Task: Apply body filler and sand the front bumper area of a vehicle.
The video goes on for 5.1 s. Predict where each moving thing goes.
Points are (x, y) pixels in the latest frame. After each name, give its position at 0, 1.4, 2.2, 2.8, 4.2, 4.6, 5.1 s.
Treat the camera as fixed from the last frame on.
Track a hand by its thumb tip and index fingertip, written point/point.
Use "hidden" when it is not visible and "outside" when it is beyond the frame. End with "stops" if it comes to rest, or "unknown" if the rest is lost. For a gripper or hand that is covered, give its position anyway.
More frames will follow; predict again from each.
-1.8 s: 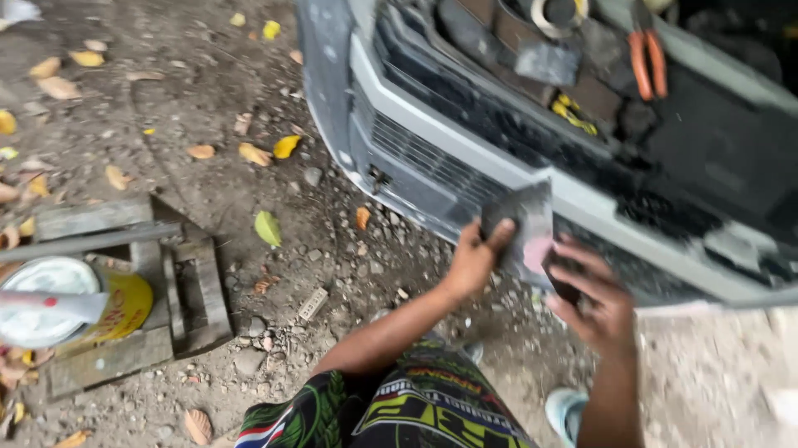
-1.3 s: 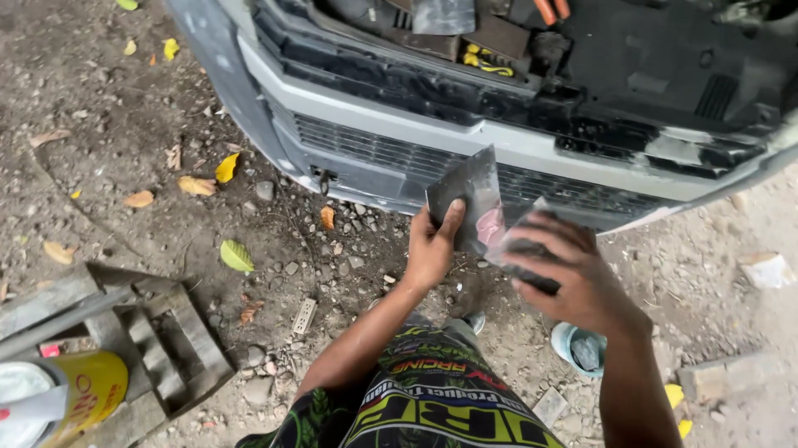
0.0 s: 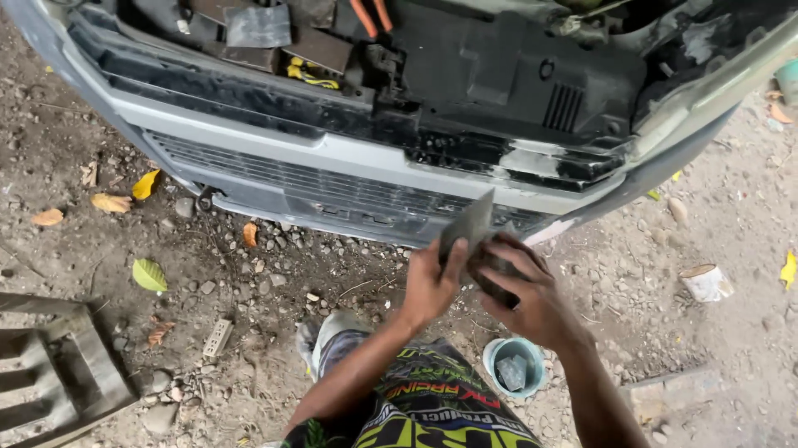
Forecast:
wide metal scraper with a blob of pink filler: (466, 231) (463, 192) (444, 181) (452, 194) (430, 217) stops
metal putty spreader with dark grip: (496, 271) (500, 215) (488, 224) (500, 219) (502, 174) stops
left hand: (461, 244)/(467, 249) (454, 190)/(459, 192) (440, 188)/(442, 189) (449, 180)/(454, 184) (426, 208)/(431, 214) stops
right hand: (481, 297)/(476, 273) (476, 242)/(474, 216) (471, 249)/(466, 228) (495, 248)/(485, 234) (480, 187)/(490, 170) stops

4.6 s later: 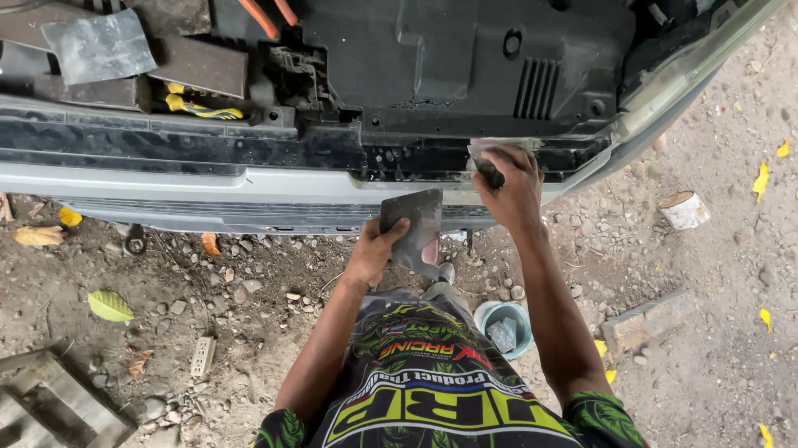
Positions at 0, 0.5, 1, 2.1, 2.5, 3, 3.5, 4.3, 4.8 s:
wide metal scraper with a blob of pink filler: (414, 229) (414, 229) (414, 213) (395, 204) (395, 208) (429, 197) (412, 202) (416, 216) (432, 201)
metal putty spreader with dark grip: (497, 159) (494, 162) (499, 199) (489, 170) (487, 180) (498, 224) (498, 168) (487, 167) (476, 243)
left hand: (406, 221)/(414, 222) (407, 221)/(414, 224) (407, 210)/(410, 217) (386, 197)/(389, 199) (386, 200)/(392, 202) (421, 187)/(428, 185) (405, 197)/(410, 198) (411, 208)/(416, 211) (426, 197)/(432, 200)
right hand: (476, 176)/(485, 154) (471, 174)/(480, 154) (478, 207)/(489, 183) (462, 185)/(474, 166) (460, 195)/(473, 175) (494, 265)/(483, 235) (478, 184)/(487, 163) (464, 182)/(476, 161) (458, 266)/(463, 236)

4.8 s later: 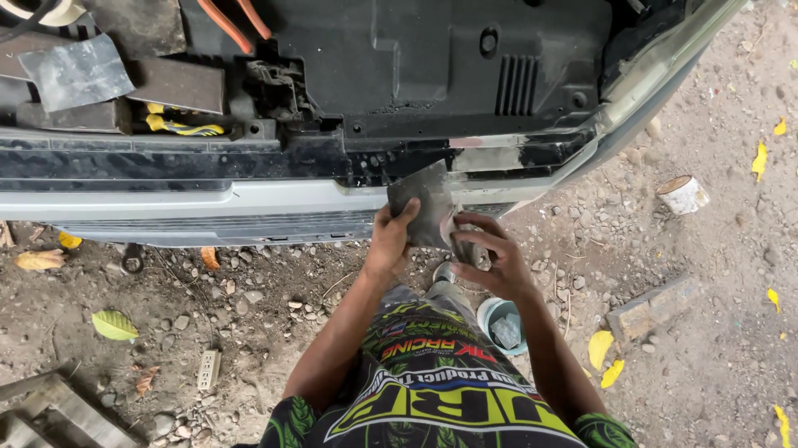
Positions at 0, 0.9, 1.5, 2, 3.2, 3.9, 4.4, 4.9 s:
wide metal scraper with a blob of pink filler: (423, 204) (394, 208) (451, 194) (471, 209) (438, 223) (425, 221) stops
metal putty spreader with dark grip: (468, 244) (471, 205) (495, 253) (544, 233) (524, 175) stops
left hand: (416, 201)/(424, 203) (384, 208)/(386, 207) (447, 202)/(447, 205) (465, 196)/(465, 193) (432, 214)/(434, 213) (419, 214)/(423, 212) stops
right hand: (451, 267)/(454, 237) (458, 219)/(465, 197) (492, 276)/(481, 249) (543, 272)/(527, 249) (503, 191)/(512, 168) (497, 184)/(509, 165) (498, 185)/(507, 162) (503, 182)/(513, 161)

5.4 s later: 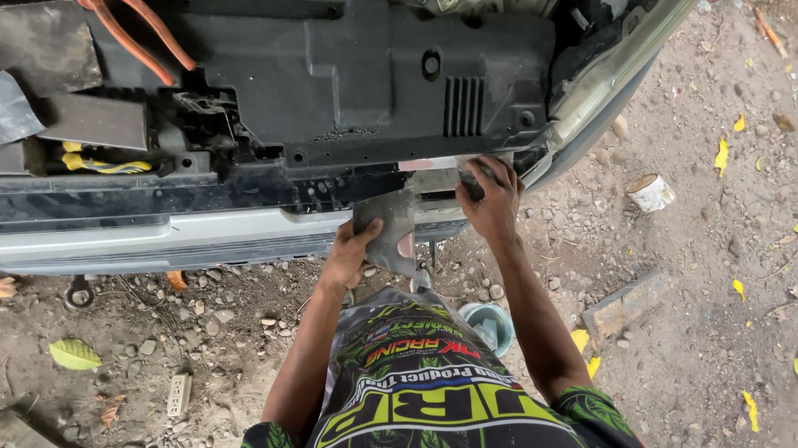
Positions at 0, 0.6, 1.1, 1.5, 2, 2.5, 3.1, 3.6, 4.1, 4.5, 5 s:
wide metal scraper with a blob of pink filler: (387, 230) (413, 213) (397, 214) (384, 213) (386, 214) (387, 215) (388, 218) (400, 220) (382, 214) (357, 220) (352, 223)
metal putty spreader with dark grip: (480, 175) (474, 220) (479, 176) (473, 174) (476, 172) (483, 177) (472, 191) (465, 245) (448, 231) (441, 170) (440, 169)
left hand: (379, 222)/(384, 223) (407, 210)/(411, 208) (387, 210)/(390, 208) (374, 209)/(377, 209) (376, 210)/(380, 210) (376, 211)/(380, 210) (379, 211)/(382, 211) (388, 212)/(394, 211) (369, 209)/(375, 213) (348, 212)/(355, 211) (342, 216)/(349, 216)
right hand: (461, 188)/(469, 166) (461, 244)/(460, 214) (456, 191)/(472, 167) (449, 189)/(466, 166) (452, 188)/(470, 164) (464, 192)/(477, 168) (453, 209)/(464, 186) (464, 276)/(448, 246) (453, 270)/(430, 246) (422, 186)/(431, 163) (419, 184)/(430, 161)

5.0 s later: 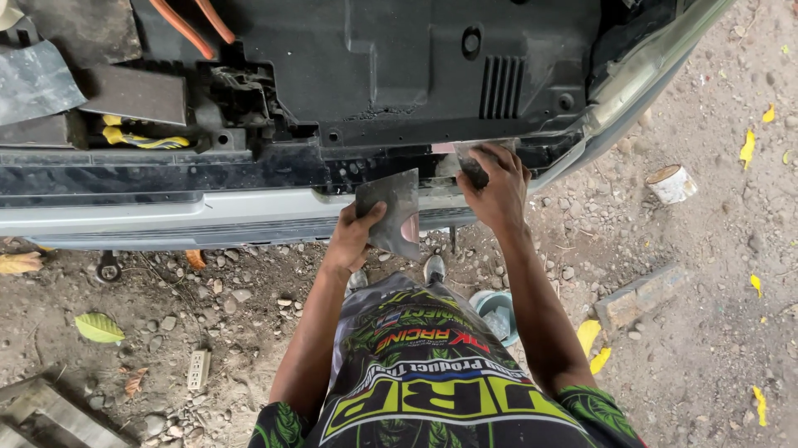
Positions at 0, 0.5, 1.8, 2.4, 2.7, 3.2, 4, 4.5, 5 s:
metal putty spreader with dark grip: (481, 162) (481, 167) (499, 162) (497, 175) (484, 164) (481, 176) (461, 161) (490, 182) (503, 160)
right hand: (459, 177)/(472, 154) (459, 185)/(472, 162) (477, 175)/(489, 153) (476, 190)/(487, 166) (463, 176)/(476, 156) (460, 189)/(471, 168) (440, 176)/(452, 155) (468, 195)/(480, 172) (481, 170)/(497, 150)

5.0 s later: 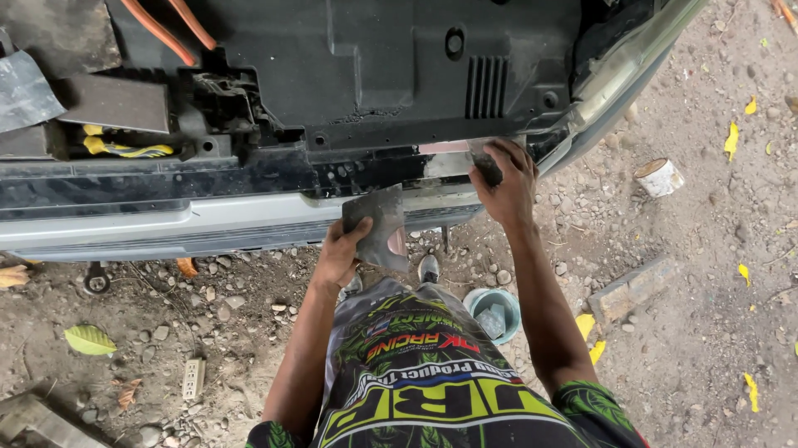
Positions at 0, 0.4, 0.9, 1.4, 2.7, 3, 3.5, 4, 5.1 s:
wide metal scraper with a blob of pink filler: (377, 227) (380, 224) (416, 225) (406, 203) (417, 212) (388, 225) (388, 227) (398, 222) (412, 198)
metal putty spreader with dark grip: (494, 159) (491, 178) (487, 255) (464, 256) (481, 241) (503, 163) (499, 160) (499, 185) (494, 214)
left hand: (368, 220)/(372, 221) (374, 217)/(378, 217) (405, 221)/(409, 236) (401, 214)/(403, 225) (409, 200)/(414, 195) (382, 218)/(383, 221) (380, 220)/(385, 221) (391, 215)/(393, 217) (406, 190)/(408, 189)
right hand: (472, 170)/(487, 149) (472, 195)/(484, 172) (473, 273)/(471, 245) (454, 279)/(450, 247) (481, 272)/(466, 249) (483, 179)/(489, 157) (483, 172)/(491, 152) (484, 201)/(490, 180) (484, 243)/(476, 216)

